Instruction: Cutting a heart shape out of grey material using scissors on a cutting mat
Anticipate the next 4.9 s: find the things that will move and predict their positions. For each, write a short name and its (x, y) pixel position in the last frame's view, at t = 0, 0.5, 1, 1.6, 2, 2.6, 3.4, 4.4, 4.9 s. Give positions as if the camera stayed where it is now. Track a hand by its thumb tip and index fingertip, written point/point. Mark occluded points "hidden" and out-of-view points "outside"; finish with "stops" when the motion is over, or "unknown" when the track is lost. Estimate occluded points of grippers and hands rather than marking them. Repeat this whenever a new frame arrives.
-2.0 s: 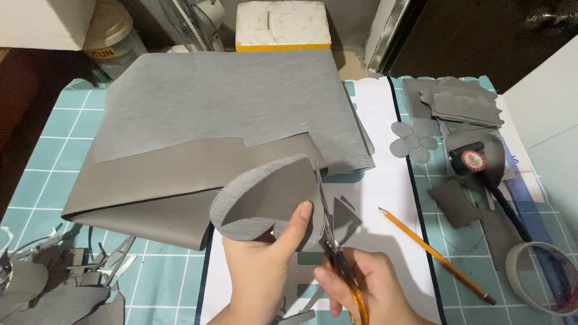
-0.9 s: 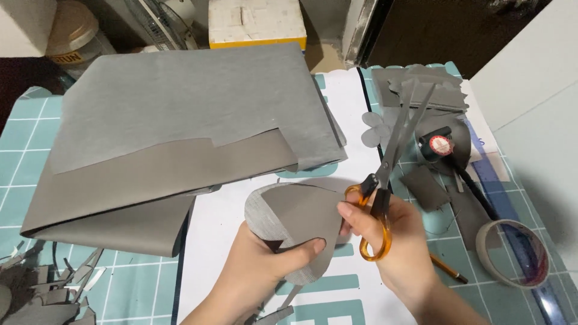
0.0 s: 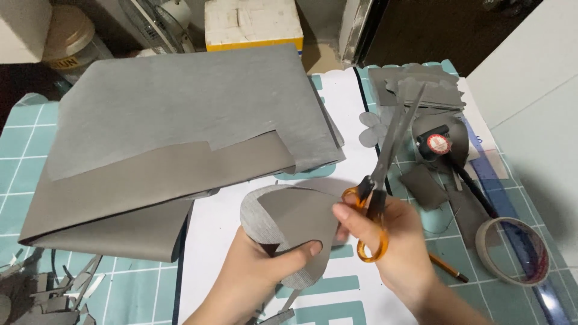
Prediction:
orange-handled scissors: (378, 176) (375, 182) (347, 202) (314, 237) (316, 238) (314, 239) (310, 236) (350, 257) (349, 278)
grey heart cutout: (284, 227) (285, 236) (255, 225) (253, 225) (255, 224) (252, 223) (247, 223) (233, 216) (289, 247)
grey rounded triangular piece: (302, 221) (305, 234) (280, 221) (284, 221) (285, 222) (282, 220) (278, 219) (256, 215) (299, 267)
left hand: (317, 246)/(320, 209) (305, 220)/(307, 209) (272, 205)/(272, 201) (273, 207)/(275, 215) (275, 210)/(277, 217) (273, 208)/(272, 223) (267, 205)/(269, 205) (258, 199)/(240, 225) (306, 260)/(309, 235)
right hand: (340, 209)/(343, 209) (334, 214)/(345, 217) (325, 225)/(324, 233) (300, 265)/(305, 287) (300, 258)/(306, 282) (299, 257)/(302, 272) (298, 259)/(306, 279) (380, 275)/(392, 270) (385, 294)/(381, 264)

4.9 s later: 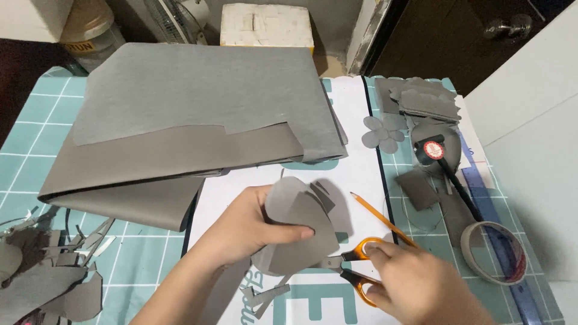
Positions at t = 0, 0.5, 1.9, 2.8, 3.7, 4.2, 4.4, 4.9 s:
grey heart cutout: (294, 221) (306, 224) (319, 175) (320, 177) (320, 183) (323, 187) (328, 190) (330, 195)
grey rounded triangular piece: (303, 239) (310, 238) (320, 193) (320, 193) (320, 198) hidden hidden hidden
left hand: (310, 233)/(314, 213) (314, 246)/(324, 222) (294, 178)/(304, 181) (293, 179)/(299, 175) (298, 188)/(300, 178) (275, 208)/(295, 190) (260, 202)/(296, 201) (266, 205)/(298, 205)
right hand: (375, 285)/(373, 257) (325, 219)/(334, 228) (347, 185)/(343, 193) (346, 187)/(343, 190) (347, 185)/(341, 189) (359, 198)/(362, 190) (374, 188)/(368, 197) (370, 192)/(372, 199)

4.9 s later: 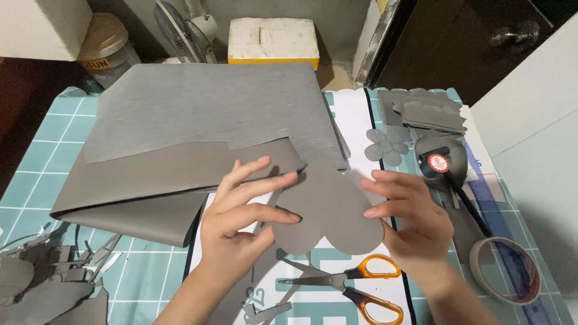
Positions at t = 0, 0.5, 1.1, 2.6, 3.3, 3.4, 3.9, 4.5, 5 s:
grey heart cutout: (327, 212) (324, 201) (322, 201) (291, 236) (302, 229) (302, 228) (261, 233) (292, 235) (290, 234)
grey rounded triangular piece: hidden (325, 216) (323, 215) (307, 249) (308, 249) (307, 249) (313, 232) (299, 247) (293, 242)
left hand: (263, 223)/(293, 224) (299, 207)/(284, 208) (300, 209)/(290, 203) (263, 238)/(267, 232) (264, 239)/(269, 230) (263, 238)/(267, 230) (237, 228)/(244, 216) (257, 232)/(265, 223) (250, 229)/(266, 216)
right hand: (368, 208)/(369, 216) (352, 204)/(347, 198) (348, 203)/(359, 198) (336, 221)/(349, 229) (338, 222)/(353, 229) (339, 223)/(354, 231) (339, 219)/(351, 228) (333, 231)/(333, 225) (327, 232)/(340, 236)

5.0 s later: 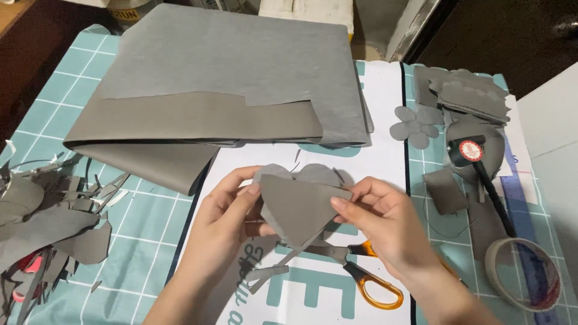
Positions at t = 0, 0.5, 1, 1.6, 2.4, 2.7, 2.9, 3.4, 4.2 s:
left hand: (257, 184)/(275, 175) (254, 184)/(275, 171) (279, 202)/(275, 165) (280, 204)/(282, 172) (283, 208)/(283, 176) (280, 205)/(283, 176) (280, 207)/(284, 180) (281, 210)/(288, 181) (303, 234)/(290, 169)
right hand: (337, 203)/(350, 208) (333, 209)/(347, 213) (335, 208)/(353, 211) (325, 220)/(348, 193) (326, 214)/(326, 188) (338, 199)/(334, 212) (342, 198)/(333, 197) stops

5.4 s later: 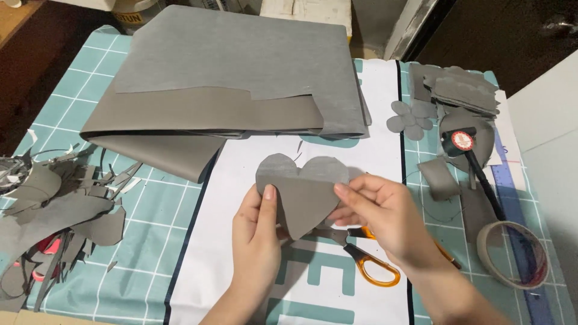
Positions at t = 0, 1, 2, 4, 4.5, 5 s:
orange-handled scissors: (349, 242) (349, 242) (351, 242) hidden hidden outside
grey heart cutout: (301, 189) (319, 205) (287, 201) (342, 294) (346, 282) (365, 302)
grey rounded triangular piece: (303, 203) (314, 220) (278, 217) (318, 306) (322, 290) (336, 307)
left hand: (269, 188)/(292, 186) (298, 230)/(305, 213) (263, 200)/(270, 206) (333, 278)/(301, 296) (338, 263)/(297, 274) (355, 291)/(328, 308)
right hand: (338, 191)/(333, 197) (352, 224)/(356, 229) (375, 267)/(384, 242) unknown

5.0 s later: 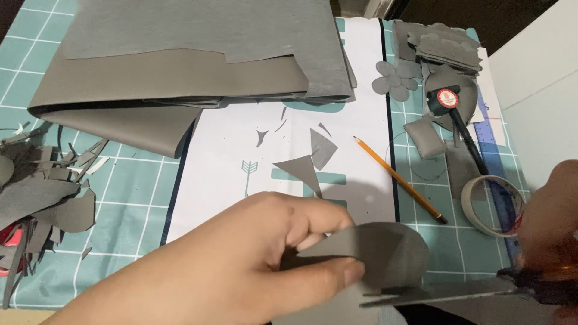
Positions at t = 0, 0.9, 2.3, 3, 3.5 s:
orange-handled scissors: (492, 287) (489, 283) (448, 175) (342, 179) (342, 180)
grey heart cutout: (370, 280) (372, 275) (262, 192) (247, 219) (259, 225)
grey rounded triangular piece: (339, 289) (346, 284) (256, 211) (248, 239) (259, 245)
left hand: (359, 269)/(330, 291) (359, 266)/(353, 284) (242, 194)/(244, 211) (221, 225)/(228, 228) (235, 229)/(245, 233)
right hand: (573, 252)/(564, 253) (510, 239)/(509, 240) (469, 215)/(473, 207) (349, 204)/(372, 217) (374, 170)/(381, 167)

